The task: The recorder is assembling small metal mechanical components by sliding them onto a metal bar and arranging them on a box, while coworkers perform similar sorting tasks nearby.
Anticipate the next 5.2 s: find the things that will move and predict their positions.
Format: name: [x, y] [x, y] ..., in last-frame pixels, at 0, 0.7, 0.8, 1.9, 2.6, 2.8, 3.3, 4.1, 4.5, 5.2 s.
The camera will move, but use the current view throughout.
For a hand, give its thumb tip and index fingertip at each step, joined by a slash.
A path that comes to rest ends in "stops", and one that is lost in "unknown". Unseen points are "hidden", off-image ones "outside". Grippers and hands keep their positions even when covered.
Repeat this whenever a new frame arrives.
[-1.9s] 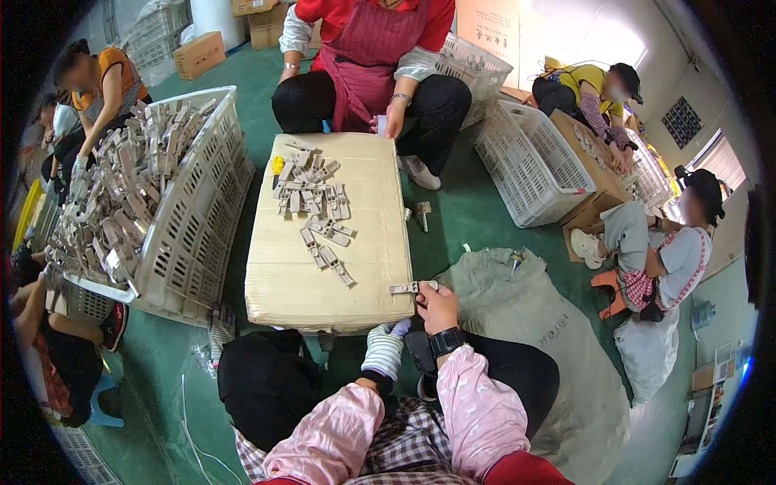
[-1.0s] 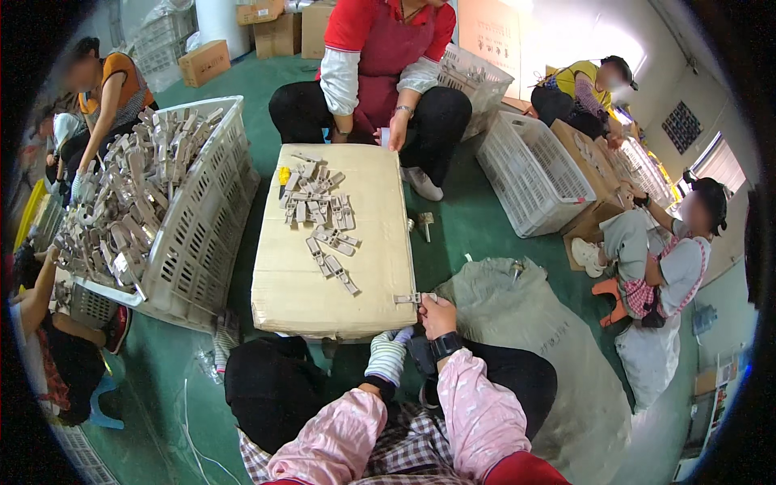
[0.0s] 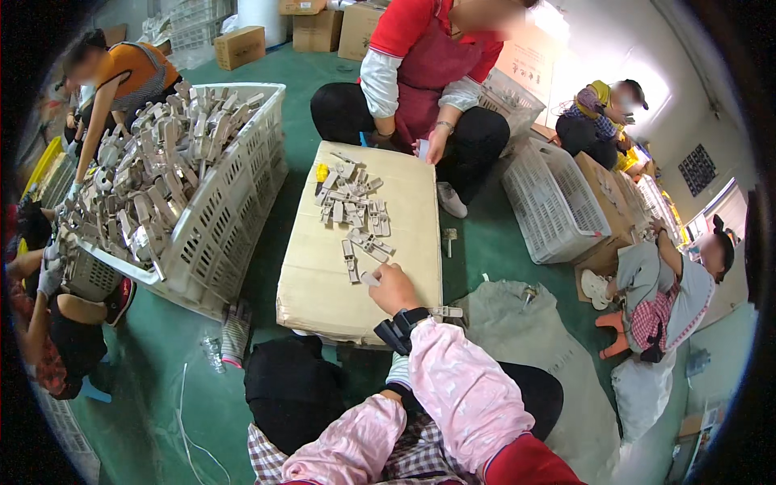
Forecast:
metal latch clip: [370, 280] [448, 289] [444, 290] [434, 294] stops
metal latch clip: hidden hidden hidden hidden [379, 260] [379, 260] [363, 284] [443, 274] stops
right hand: [373, 287]/[380, 277] [461, 288]/[459, 286] [457, 287]/[456, 286] [448, 289]/[446, 289] [447, 291]/[449, 286] [445, 280]/[447, 262] [363, 294]/[350, 282] [456, 272]/[455, 269] [449, 273]/[449, 271] [448, 273]/[449, 270]

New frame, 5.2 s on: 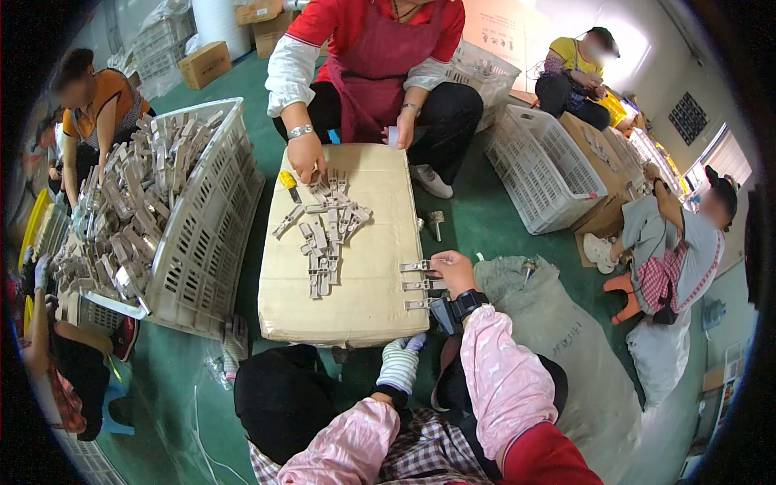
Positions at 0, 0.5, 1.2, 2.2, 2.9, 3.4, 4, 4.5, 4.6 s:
metal latch clip: [356, 223] [356, 223] [356, 223] [367, 220] [426, 246] [421, 250] [416, 250] stops
right hand: [432, 260]/[432, 258] [429, 262]/[429, 260] [406, 256]/[406, 239] [369, 217]/[372, 213] [443, 240]/[444, 238] [434, 244]/[434, 242] stops

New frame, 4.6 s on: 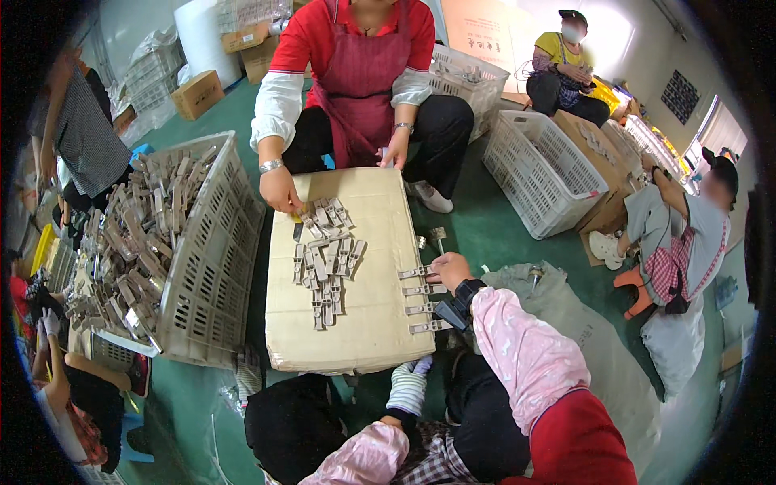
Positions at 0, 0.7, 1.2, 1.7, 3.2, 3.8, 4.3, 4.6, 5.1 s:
metal latch clip: [355, 257] [355, 257] [364, 272] [367, 279] [412, 254] stops
right hand: [432, 265]/[431, 265] [436, 254]/[434, 242] [382, 265]/[375, 254] [388, 267]/[382, 264] [429, 248]/[428, 246] [429, 249]/[428, 248] [430, 253]/[430, 253] [430, 248]/[428, 243] [369, 264]/[353, 260]

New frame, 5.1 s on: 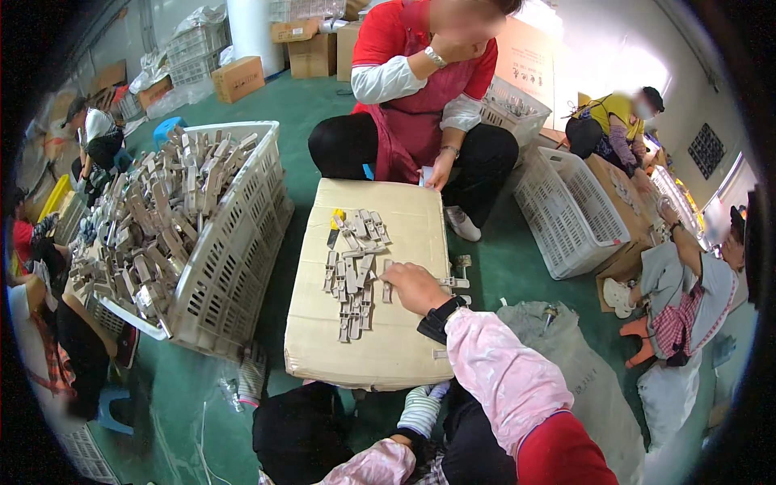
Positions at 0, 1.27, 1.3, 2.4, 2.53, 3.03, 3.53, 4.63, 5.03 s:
metal latch clip: [387, 281] [444, 261] [445, 261] [441, 265] [440, 266] [433, 265] [437, 263] [448, 263] [452, 263]
right hand: [399, 282]/[382, 275] [457, 256]/[457, 254] [457, 256]/[457, 254] [456, 261]/[455, 260] [456, 262]/[456, 261] [448, 263]/[449, 262] [445, 266]/[437, 263] [441, 263]/[440, 260] [527, 294]/[525, 282]

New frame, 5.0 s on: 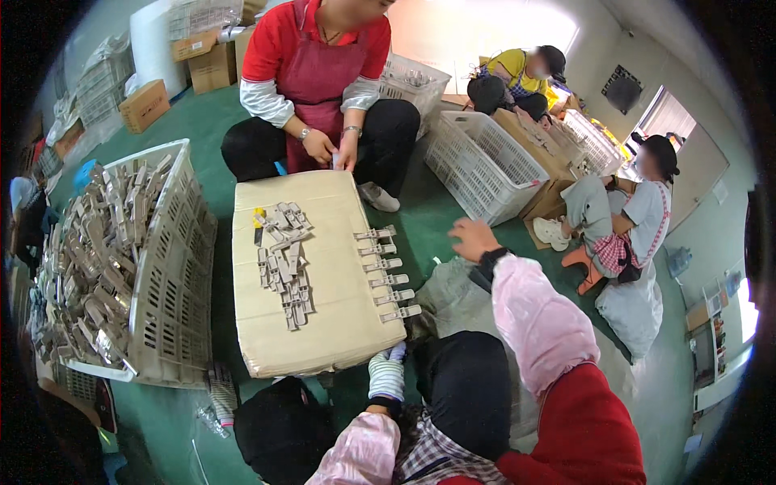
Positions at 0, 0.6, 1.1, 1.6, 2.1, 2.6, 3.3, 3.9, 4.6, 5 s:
round metal foot with threaded stem: hidden hidden hidden [454, 334] [416, 343] [454, 288] [462, 312] [424, 277] [431, 282] [391, 326]
left hand: [401, 343]/[398, 338] [381, 356]/[376, 353] [370, 368]/[363, 363] [377, 362]/[366, 354] [359, 362]/[354, 360] [367, 352]/[364, 351] [390, 341]/[389, 339] [395, 339]/[393, 337] [393, 344]/[395, 348] [393, 344]/[397, 346]
right hand: [454, 247]/[449, 236] [433, 324]/[430, 314] [440, 350]/[445, 352] [460, 347]/[461, 348] [429, 336]/[429, 338] [468, 284]/[468, 285] [471, 301]/[448, 299] [428, 301]/[427, 267] [445, 310]/[429, 267] [404, 340]/[390, 305]

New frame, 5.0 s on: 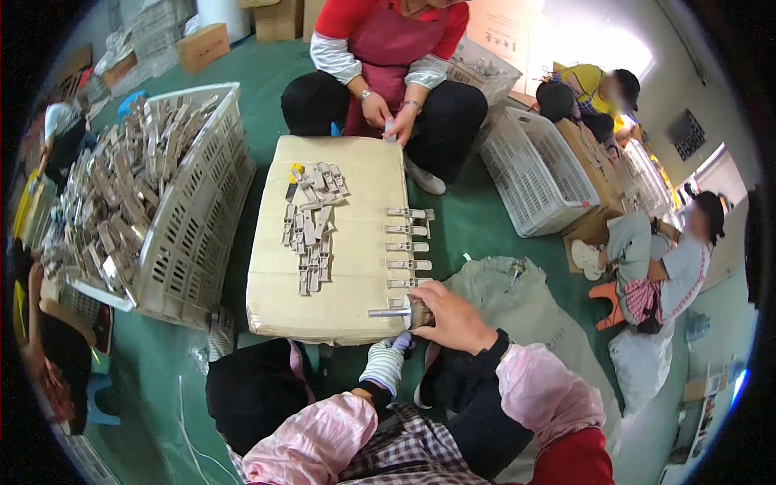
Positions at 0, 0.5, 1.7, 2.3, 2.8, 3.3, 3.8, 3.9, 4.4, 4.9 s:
left hand: [406, 330]/[409, 333] [412, 335]/[413, 335] [413, 335]/[415, 335] [424, 343]/[422, 339] [411, 343]/[407, 335] [417, 334]/[421, 333] [409, 318]/[396, 283] [413, 333]/[406, 286] [401, 328]/[396, 294] [403, 329]/[395, 294]
right hand: [418, 331]/[414, 292] [419, 332]/[412, 297] [415, 332]/[410, 297] [414, 330]/[410, 295] [413, 330]/[409, 295] [411, 316]/[407, 292] [412, 303]/[408, 302] [411, 301]/[406, 301] [425, 281]/[430, 282] [413, 297]/[416, 300]

